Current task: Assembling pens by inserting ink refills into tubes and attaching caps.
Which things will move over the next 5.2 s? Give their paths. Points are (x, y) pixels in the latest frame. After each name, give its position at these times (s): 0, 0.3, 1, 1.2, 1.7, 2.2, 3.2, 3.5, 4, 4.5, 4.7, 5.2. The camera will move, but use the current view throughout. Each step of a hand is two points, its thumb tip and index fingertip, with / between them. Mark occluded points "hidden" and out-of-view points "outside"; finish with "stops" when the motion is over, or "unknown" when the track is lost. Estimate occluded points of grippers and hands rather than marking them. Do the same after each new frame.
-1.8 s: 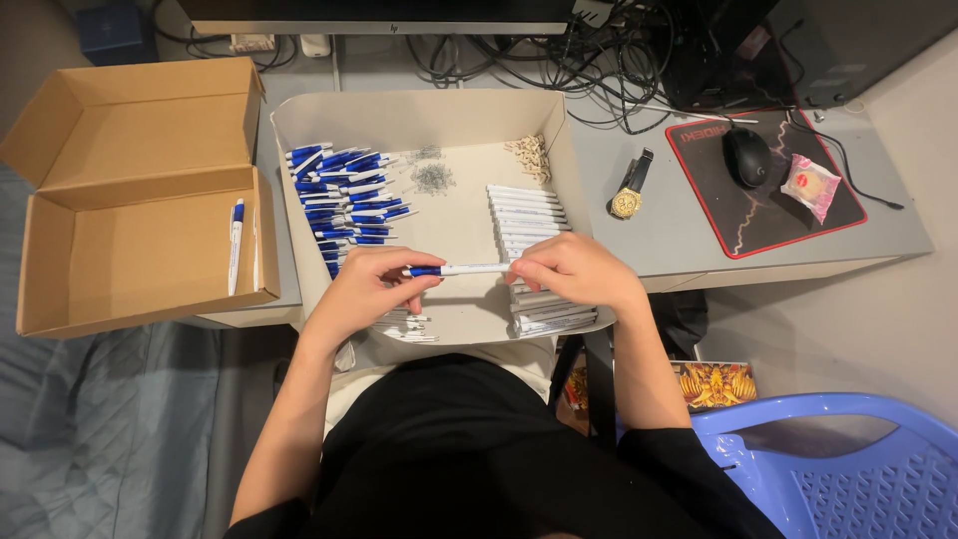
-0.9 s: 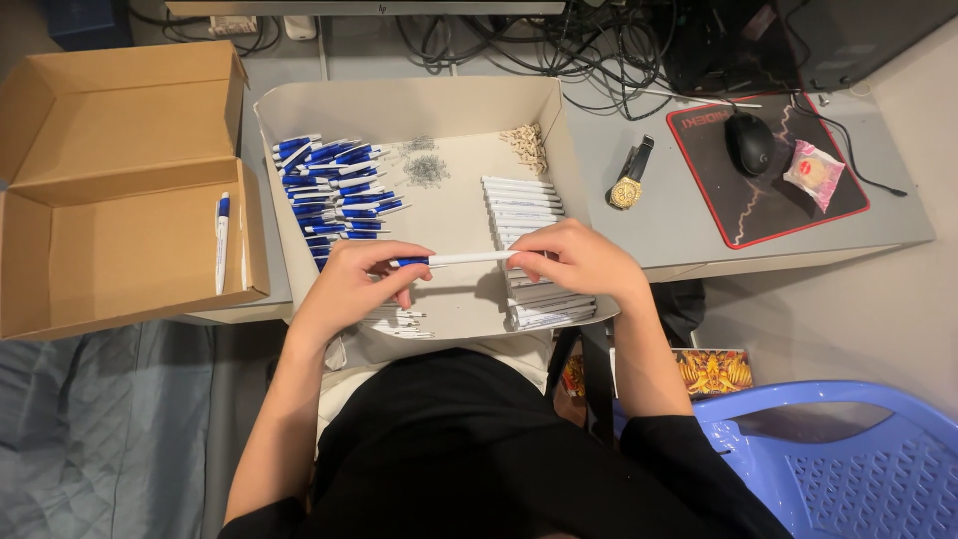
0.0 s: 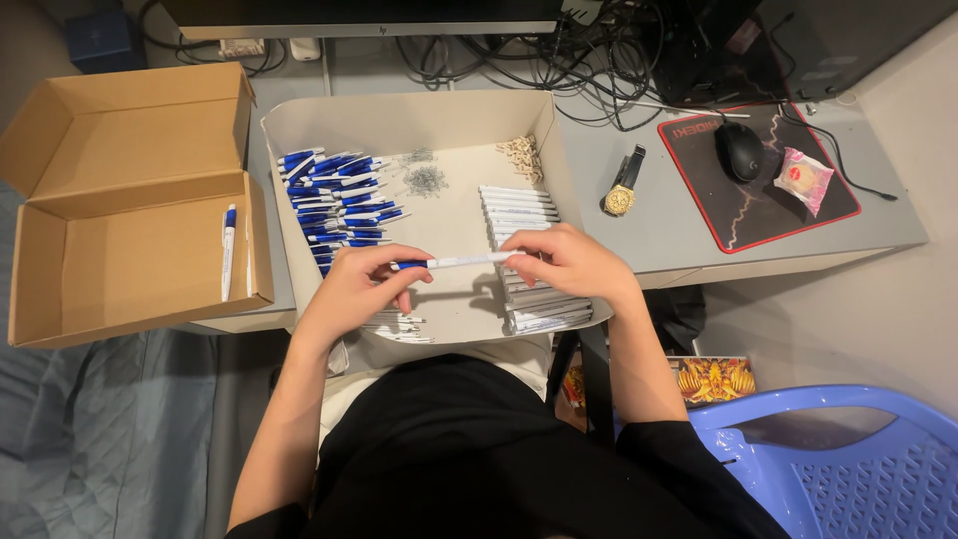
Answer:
right hand: (509, 257)/(502, 268) (508, 261)/(509, 274) (506, 260)/(534, 289) (505, 259)/(531, 290) (511, 264)/(505, 269) (508, 263)/(520, 282) (507, 260)/(519, 287) (508, 264)/(507, 274) (505, 261)/(527, 286) (505, 256)/(518, 293) (506, 255)/(516, 282) (500, 266)/(525, 286)

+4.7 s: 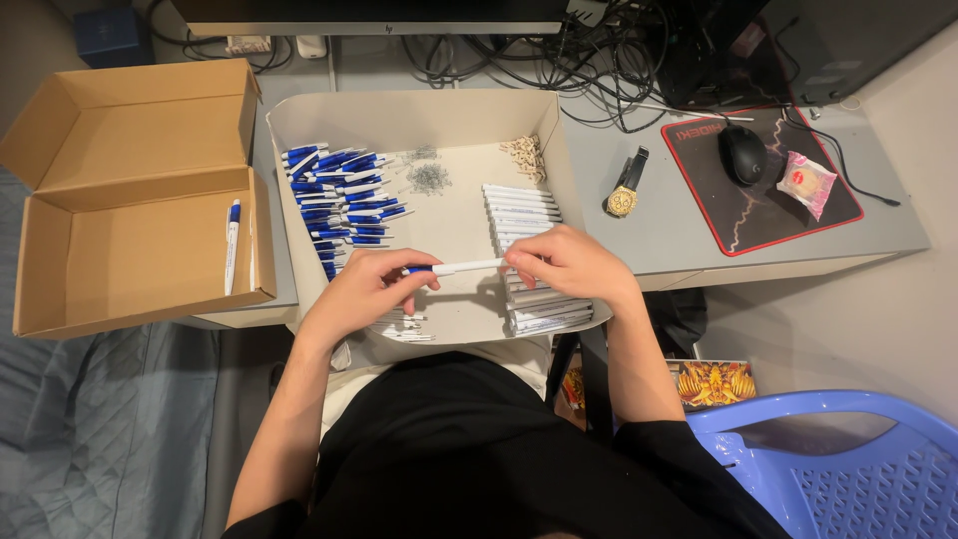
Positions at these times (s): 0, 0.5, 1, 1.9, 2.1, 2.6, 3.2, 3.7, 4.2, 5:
white pen with blue grip: (465, 266) (465, 267) (466, 271) (465, 271) (464, 271) (464, 271) (466, 275) (456, 267) (248, 206) (186, 251)
left hand: (429, 279)/(444, 268) (430, 280)/(446, 271) (433, 287)/(445, 268) (432, 288)/(445, 272) (429, 289)/(443, 270) (432, 287)/(443, 273) (433, 293)/(445, 275) (426, 283)/(431, 262) (237, 199)/(219, 191) (186, 229)/(182, 229)

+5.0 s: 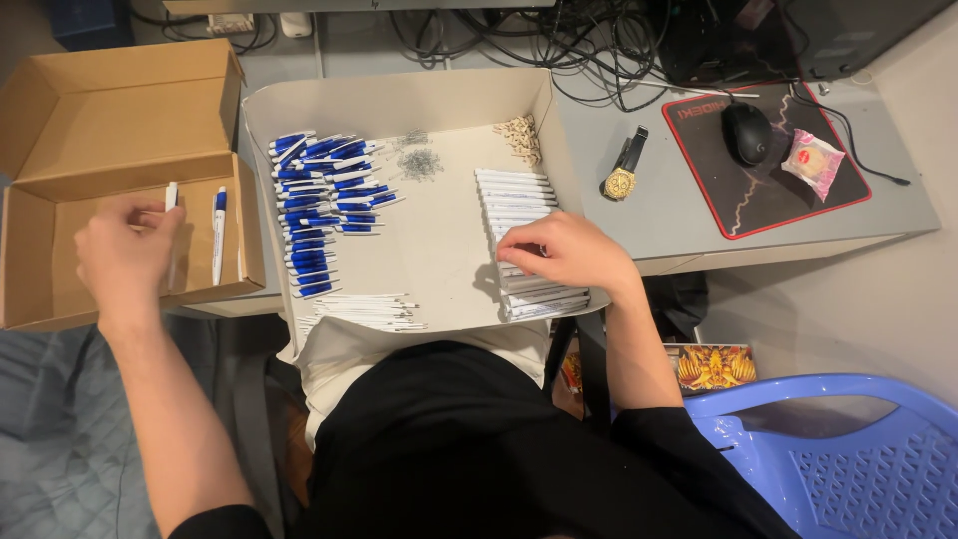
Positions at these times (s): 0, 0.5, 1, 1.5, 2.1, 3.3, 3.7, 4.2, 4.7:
white pen with blue grip: (169, 237) (204, 237) (233, 236) stops
white pen with blue grip: (219, 237) (219, 237) (239, 230) stops
thin white ink refill: hidden hidden hidden hidden hidden hidden (385, 278) (441, 242) (499, 245)
left hand: (172, 214)/(168, 215) (208, 213)/(201, 216) (227, 215)/(227, 221) (233, 164)/(230, 149) (372, 302)/(368, 290) (368, 298)/(366, 301) (379, 282)/(378, 284) (450, 248)/(446, 243) (488, 239)/(492, 231)

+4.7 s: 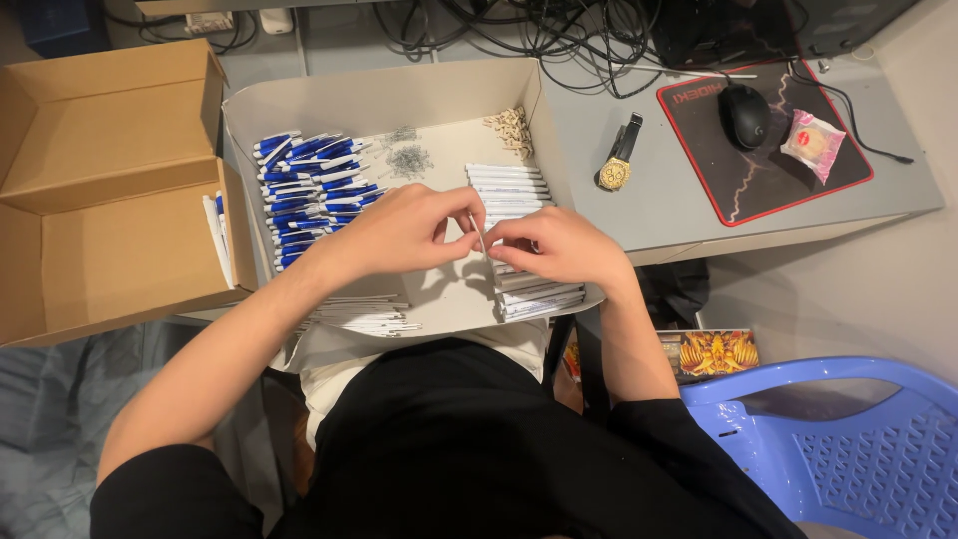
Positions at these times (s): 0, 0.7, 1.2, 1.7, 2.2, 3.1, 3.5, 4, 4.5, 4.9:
left hand: (471, 241)/(474, 232) (396, 197)/(399, 187) (385, 208)/(385, 198) (383, 200)/(382, 194) (393, 179)/(392, 164) (390, 173)/(393, 169) (390, 173)/(394, 169) (389, 172)/(392, 172) (394, 162)/(397, 156) (419, 149)/(412, 142)

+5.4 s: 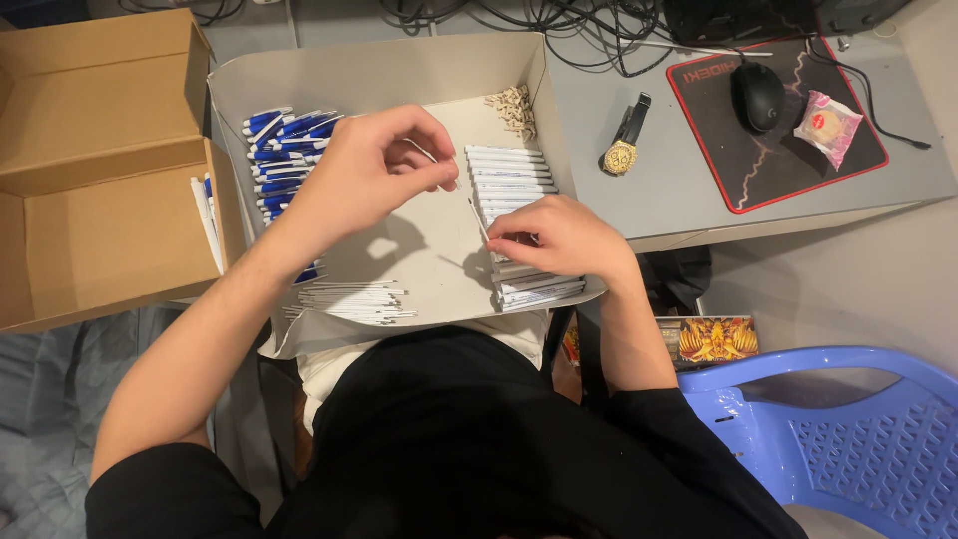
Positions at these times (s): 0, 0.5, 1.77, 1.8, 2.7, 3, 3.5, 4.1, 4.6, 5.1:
thin white ink refill: (486, 237) (485, 235) (485, 239) (485, 239) (417, 240) (416, 239) (415, 241) (415, 224) (422, 217) (435, 235)
small metal spring: (455, 171) (466, 187) hidden hidden (452, 229) (451, 229) (450, 231) (453, 222) (458, 213) (470, 232)
white pen barrel tube: hidden hidden hidden hidden hidden hidden (533, 264) (528, 226) (523, 225) (524, 237)
left hand: (449, 176)/(448, 158) (457, 184)/(460, 167) (485, 237)/(484, 230) (484, 235)/(483, 229) (439, 244)/(437, 246) (436, 243)/(436, 247) (433, 242)/(434, 247) (433, 223)/(436, 227) (435, 216)/(440, 220) (448, 235)/(452, 238)
right hand: (495, 240)/(485, 249) (496, 241)/(485, 249) (495, 247)/(486, 248) (495, 248)/(486, 248) (500, 276)/(494, 273) (503, 277)/(502, 274) (496, 269)/(504, 265) (491, 228)/(483, 233) (498, 227)/(472, 215) (494, 239)/(477, 232)

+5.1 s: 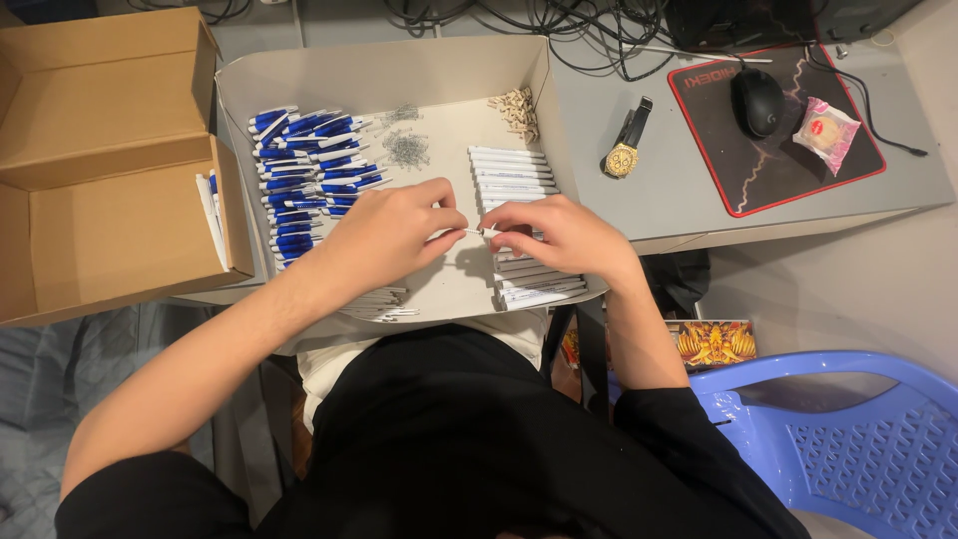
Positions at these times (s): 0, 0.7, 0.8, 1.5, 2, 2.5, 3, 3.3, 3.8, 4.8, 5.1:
thin white ink refill: (439, 234) (469, 241) (471, 241) hidden hidden hidden hidden hidden hidden hidden hidden
white pen barrel tube: (527, 237) (523, 244) (523, 244) (508, 247) (499, 248) (456, 247) (449, 249) (443, 249) (438, 256) stops
left hand: (452, 233)/(456, 236) (474, 246)/(474, 241) (473, 246)/(474, 243) (471, 251)/(473, 247) (472, 254)/(473, 248) (463, 245)/(461, 244) (452, 240)/(448, 242) (443, 236)/(443, 239) (443, 246)/(432, 259) (442, 247)/(439, 253) (444, 247)/(438, 252)
right hand: (497, 238)/(481, 230) (492, 247)/(492, 245) (492, 246)/(493, 244) (491, 253)/(490, 245) (490, 256)/(489, 242) (488, 257)/(481, 242) (491, 245)/(482, 237) (504, 205)/(496, 208) (532, 115)/(529, 129) (540, 118)/(530, 129) (542, 115)/(536, 128)

